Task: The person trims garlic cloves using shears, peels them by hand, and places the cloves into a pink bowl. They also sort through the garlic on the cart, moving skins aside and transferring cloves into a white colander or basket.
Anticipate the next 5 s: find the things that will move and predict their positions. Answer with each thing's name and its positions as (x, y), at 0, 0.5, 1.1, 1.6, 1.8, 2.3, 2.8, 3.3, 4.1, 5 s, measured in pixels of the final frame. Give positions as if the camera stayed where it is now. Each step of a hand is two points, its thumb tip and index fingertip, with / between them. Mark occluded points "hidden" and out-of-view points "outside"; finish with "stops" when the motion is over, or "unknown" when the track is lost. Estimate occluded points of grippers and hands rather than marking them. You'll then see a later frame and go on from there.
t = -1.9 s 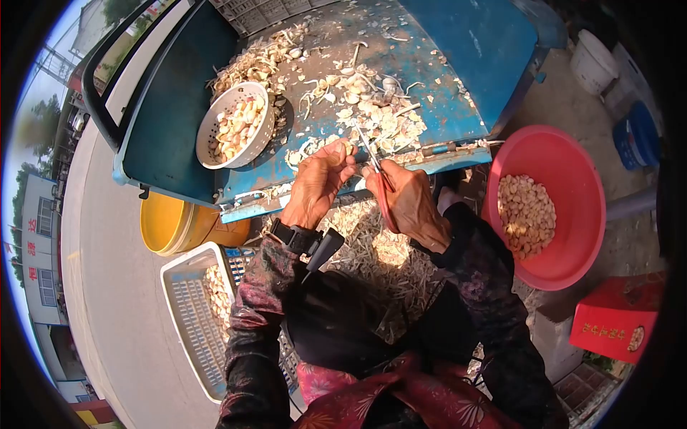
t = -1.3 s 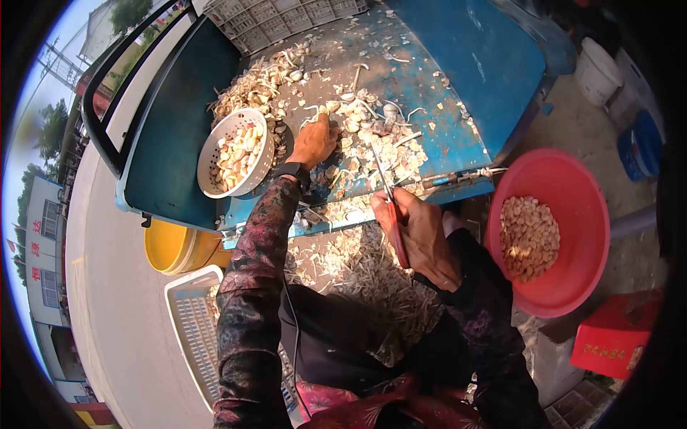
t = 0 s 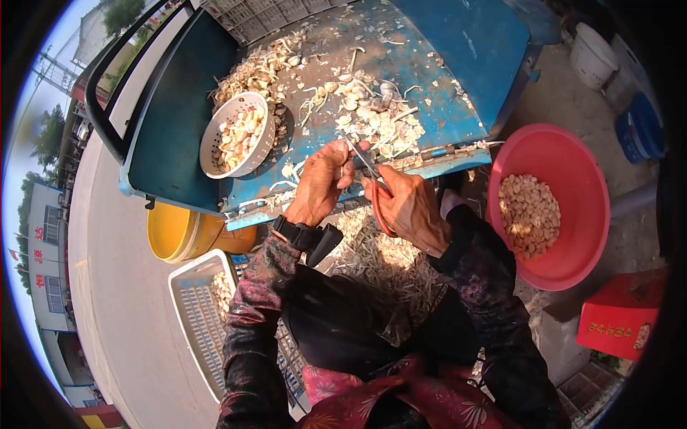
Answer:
red-handled shears: (376, 179) (385, 167) (380, 176) (372, 184) (372, 184) (388, 175) (384, 167) (378, 183) (386, 176) (391, 174)
garlic clove: hidden hidden (326, 116) (337, 150) (336, 141) hidden hidden hidden hidden hidden
garlic clove: hidden hidden (330, 86) (330, 86) (330, 86) (330, 86) (340, 113) (346, 154) hidden hidden
left hand: (345, 143)/(358, 147) (307, 92)/(311, 101) (326, 115)/(327, 123) (342, 153)/(342, 158) (331, 140)/(333, 146) (309, 88)/(315, 79) (343, 115)/(341, 114) (348, 156)/(349, 151) (356, 100)/(339, 102) (341, 108)/(340, 115)
right hand: (370, 184)/(380, 177) (374, 174)/(390, 184) (371, 183)/(385, 178) (371, 188)/(378, 174) (360, 190)/(374, 194) (369, 179)/(371, 177) (384, 180)/(389, 159) (370, 189)/(377, 186) (373, 182)/(376, 182) (379, 176)/(386, 179)

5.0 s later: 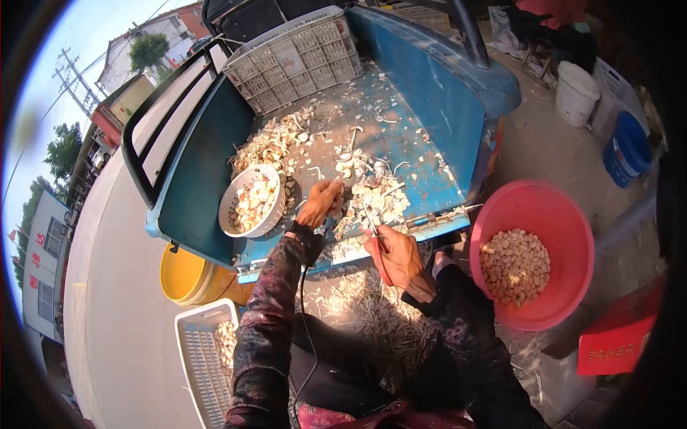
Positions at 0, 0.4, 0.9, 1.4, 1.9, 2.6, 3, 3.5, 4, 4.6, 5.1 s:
red-handled shears: (377, 240) (365, 241) (360, 246) (380, 228) (378, 233) (359, 249) (357, 249) (388, 229) (410, 212) (402, 215) (388, 228)
garlic clove: (338, 184) (338, 218) (328, 226) (268, 184) hidden hidden hidden hidden hidden hidden hidden
garlic clove: hidden hidden hidden hidden hidden (332, 221) (330, 222) (489, 198) hidden hidden hidden
left hand: (340, 184)/(340, 191) (329, 213)/(335, 221) (334, 231)/(333, 241) (279, 188)/(270, 169) (343, 178)/(340, 173) (326, 211)/(335, 217) (327, 216)/(333, 226) (390, 140)/(398, 134) (365, 190)/(361, 181) (354, 197)/(351, 189) (336, 201)/(345, 198)
right hand: (366, 242)/(374, 244) (362, 246)/(369, 226) (357, 251)/(359, 236) (367, 231)/(369, 230) (368, 236)/(372, 232) (361, 254)/(364, 238) (358, 255)/(364, 241) (382, 230)/(391, 236) (396, 208)/(396, 207) (389, 220)/(389, 213) (381, 230)/(393, 235)

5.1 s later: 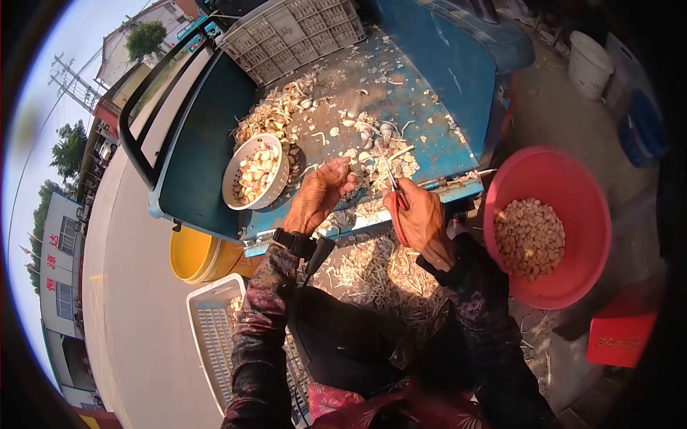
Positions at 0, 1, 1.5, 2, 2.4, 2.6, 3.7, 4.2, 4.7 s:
left hand: (339, 165)/(349, 162) (340, 163)/(347, 165) (363, 158)/(359, 152) (366, 153)/(355, 150) (340, 124)/(344, 129) (364, 131)/(364, 124) (379, 121)/(379, 116) (381, 126)/(379, 126) (382, 126)/(372, 130)
right hand: (388, 196)/(401, 201) (375, 201)/(382, 209) (381, 194)/(384, 196) (382, 197)/(382, 196) (383, 194)/(387, 193) (383, 194)/(385, 191) (383, 198)/(388, 200) (385, 196)/(390, 197) (388, 190)/(388, 183)

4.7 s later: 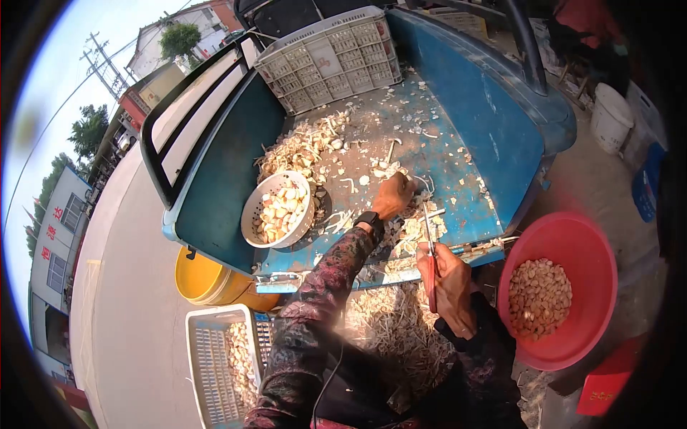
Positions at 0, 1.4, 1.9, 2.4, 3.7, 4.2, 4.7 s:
red-handled shears: (432, 254) (410, 262) (404, 260) (397, 275) (419, 255) (425, 252) (440, 248)
garlic clove: hidden hidden (377, 251) (372, 243) (394, 263) (361, 266) hidden
left hand: (415, 183)/(403, 184) (390, 248)/(395, 250) (374, 244)/(380, 247) (365, 238)/(370, 238) (390, 253)/(397, 254) (357, 238)/(365, 244) (417, 230)/(427, 223)
right hand: (418, 256)/(418, 248) (395, 265)/(400, 267) (391, 265)/(399, 257) (389, 280)/(398, 258) (401, 263)/(404, 243) (408, 255)/(412, 240) (423, 253)/(427, 238)

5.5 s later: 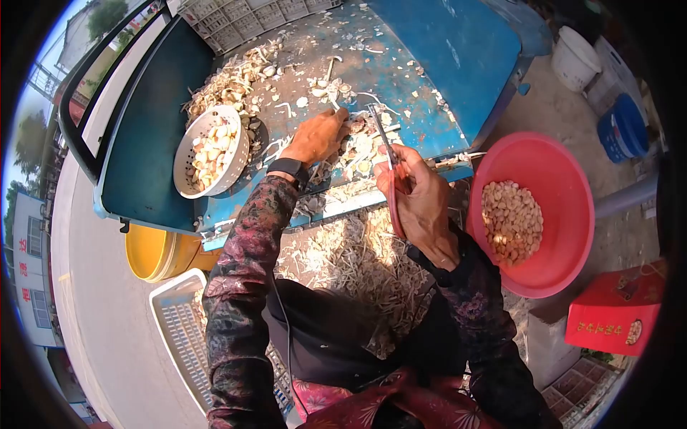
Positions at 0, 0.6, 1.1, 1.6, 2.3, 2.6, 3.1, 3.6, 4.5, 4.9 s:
red-handled shears: (393, 166) (391, 169) (379, 177) (375, 183) (371, 189) (375, 180) (367, 186) (386, 170) (379, 177) (366, 191)
garlic clove: hidden hidden (324, 149) (339, 141) hidden hidden hidden hidden hidden hidden
garlic clove: hidden hidden hidden hidden hidden (310, 134) (332, 149) (328, 129) hidden hidden
garlic clove: hidden hidden hidden hidden hidden hidden hidden hidden (331, 131) (329, 149)
left hand: (343, 130)/(344, 120) (336, 132)/(324, 133) (318, 140)/(327, 148) (327, 137)/(337, 143) (339, 114)/(327, 114) (307, 128)/(315, 130) (330, 141)/(331, 149) (339, 98)/(344, 112) (322, 128)/(332, 132) (327, 148)/(327, 158)
right hand: (377, 175)/(389, 154) (376, 178)/(386, 157) (371, 183)/(379, 167) (372, 188)/(379, 168) (373, 194)/(377, 171) (375, 188)/(380, 169) (364, 190)/(369, 169) (370, 176)/(380, 166) (374, 185)/(382, 166) (359, 194)/(366, 175)

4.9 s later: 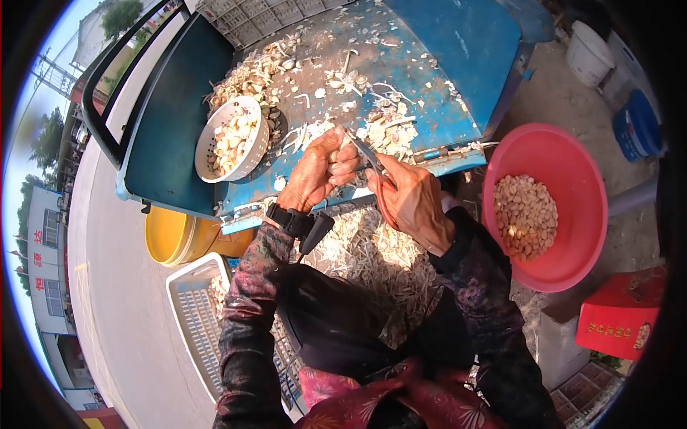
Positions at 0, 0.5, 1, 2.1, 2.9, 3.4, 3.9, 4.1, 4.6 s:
red-handled shears: (379, 174) (424, 142) (431, 140) (426, 138) (430, 111) hidden hidden hidden (354, 135)
garlic clove: hidden hidden hidden hidden hidden (347, 99) (316, 130) (315, 144) (161, 260)
pile of garlic skins: (386, 129) (386, 129) (385, 143) (378, 140) (359, 139) hidden hidden hidden hidden
left hand: (341, 133)/(341, 143) (227, 84)/(231, 81) (370, 132)/(364, 120) (363, 162)/(367, 148) (379, 180)/(383, 180) (283, 147)/(298, 140) (291, 139)/(308, 136) (301, 146)/(317, 142) (307, 145)/(320, 132)
right hand: (372, 177)/(379, 159) (412, 131)/(403, 140) (415, 131)/(409, 140) (407, 140)/(409, 134) (423, 106)/(431, 98) (347, 102)/(357, 94) (329, 127)/(335, 124) (323, 154)/(329, 149) (160, 263)/(168, 256)

